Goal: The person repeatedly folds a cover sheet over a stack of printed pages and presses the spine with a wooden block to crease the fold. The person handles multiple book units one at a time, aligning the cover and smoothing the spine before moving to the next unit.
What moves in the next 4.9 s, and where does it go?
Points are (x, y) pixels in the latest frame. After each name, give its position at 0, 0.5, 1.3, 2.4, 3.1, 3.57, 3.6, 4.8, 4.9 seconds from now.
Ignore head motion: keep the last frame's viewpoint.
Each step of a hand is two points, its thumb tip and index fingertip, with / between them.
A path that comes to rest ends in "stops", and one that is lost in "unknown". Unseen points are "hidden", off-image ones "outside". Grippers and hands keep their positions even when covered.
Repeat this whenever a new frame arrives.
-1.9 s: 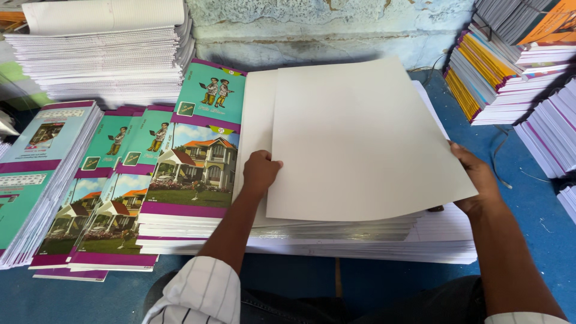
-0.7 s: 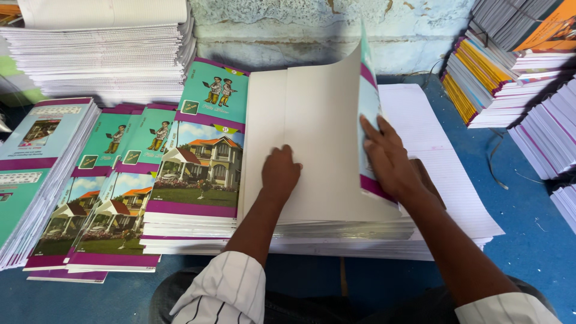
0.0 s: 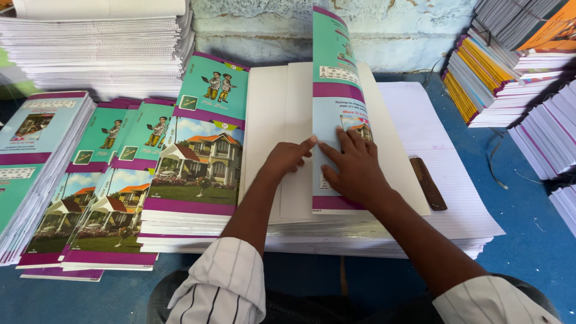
teal and purple printed cover sheet: (342, 121) (332, 120) (326, 126) stops
left hand: (313, 138)/(307, 157) (302, 140)/(304, 147) (291, 144)/(289, 153) (284, 150)/(279, 149) (289, 144)/(290, 131) (310, 160)/(299, 140) (310, 161)/(299, 141) (312, 164)/(304, 139) (312, 164)/(304, 139)
right hand: (325, 169)/(322, 144) (333, 137)/(334, 125) (329, 131)/(336, 110) (323, 140)/(332, 118) (321, 142)/(329, 119) (320, 143)/(329, 120) (320, 143)/(329, 120) (331, 138)/(340, 114) (330, 139)/(340, 116)

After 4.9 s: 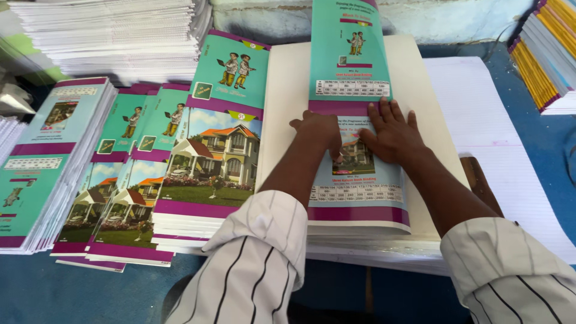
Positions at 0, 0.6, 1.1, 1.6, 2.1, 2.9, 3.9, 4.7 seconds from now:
dark brown wooden block: (480, 184) (480, 184) (480, 184) (480, 189) (441, 128) (394, 135) (391, 63) (389, 36)
right hand: (360, 132)/(373, 105) (388, 125)/(386, 113) (471, 158)/(478, 152) (472, 185)/(479, 179) (442, 137)/(437, 116) (401, 144)/(392, 124) (396, 76)/(397, 57) (392, 47)/(396, 42)

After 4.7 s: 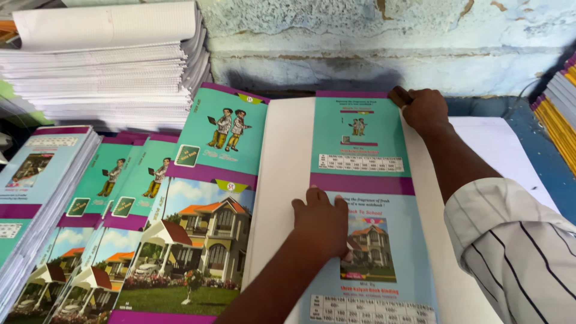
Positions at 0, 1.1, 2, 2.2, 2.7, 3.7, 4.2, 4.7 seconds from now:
dark brown wooden block: (403, 100) (398, 141) (400, 208) (403, 231) (409, 272) outside outside (515, 268)
left hand: (347, 262)/(335, 198) (346, 256)/(333, 198) (344, 251)/(331, 203) (344, 250)/(331, 201) (342, 251)/(331, 199) stops
right hand: (404, 105)/(408, 99) (404, 152)/(402, 129) (410, 223)/(402, 197) (414, 244)/(401, 219) (425, 286)/(404, 261) outside outside/(418, 322) (516, 267)/(518, 243)

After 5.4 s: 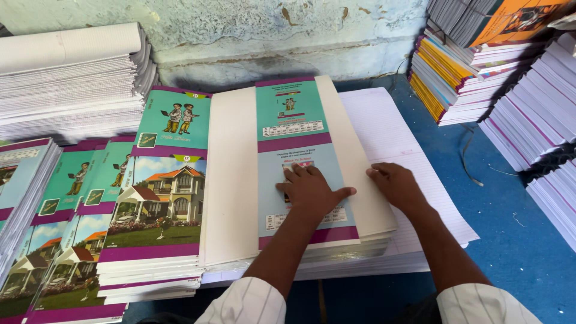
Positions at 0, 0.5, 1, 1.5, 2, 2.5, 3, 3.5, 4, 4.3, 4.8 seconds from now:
teal and purple printed cover sheet: (297, 150) (276, 149) (233, 150) (211, 132) (167, 154) stops
left hand: (351, 195)/(305, 168) (323, 189)/(288, 165) (267, 176)/(257, 165) (211, 150)/(207, 149) (133, 169)/(131, 159) (163, 196)/(145, 185) (239, 200)/(207, 185) (241, 201)/(211, 191) (217, 188)/(208, 200) (215, 191)/(214, 195) (228, 197)/(223, 203)
right hand: (372, 171)/(373, 168) (367, 176)/(373, 168) (367, 177)/(374, 168) (366, 176)/(373, 168) (364, 176)/(371, 168) (366, 177)/(371, 173) (360, 187)/(376, 177) (362, 184)/(370, 169) (370, 175)/(372, 168) (367, 178)/(372, 172) (379, 176)/(383, 171)

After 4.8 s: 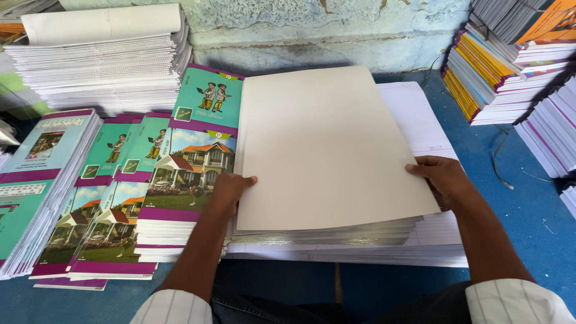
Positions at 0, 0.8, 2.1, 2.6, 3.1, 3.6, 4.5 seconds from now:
teal and purple printed cover sheet: (326, 146) (355, 144) (300, 147) (293, 132) (266, 125) (271, 121) (273, 129)
left hand: (255, 179)/(249, 184) (281, 180)/(261, 166) (290, 180)/(274, 171) (289, 170)/(277, 164) (275, 143)/(278, 158) (279, 144)/(280, 153) (279, 148)/(279, 158)
right hand: (408, 167)/(412, 164) (443, 137)/(427, 132) (337, 141)/(330, 115) (303, 165)/(298, 139) (282, 176)/(282, 151) (298, 142)/(306, 112) (308, 128)/(318, 115)

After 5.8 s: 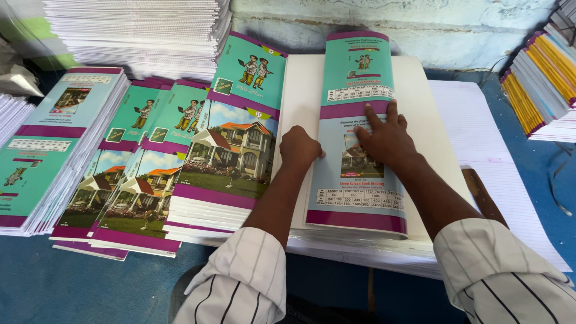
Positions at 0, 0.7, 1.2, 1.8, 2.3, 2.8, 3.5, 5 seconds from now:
left hand: (323, 153)/(306, 143) (321, 153)/(308, 144) (318, 152)/(309, 145) (329, 150)/(327, 142) (336, 161)/(331, 143) (338, 159)/(342, 123) (338, 153)/(337, 133) (363, 162)/(339, 136)
right hand: (358, 130)/(369, 107) (354, 133)/(365, 109) (353, 135)/(365, 110) (352, 136)/(363, 112) (352, 135)/(361, 110) (360, 124)/(370, 98) (359, 125)/(373, 101) (481, 201)/(489, 196)

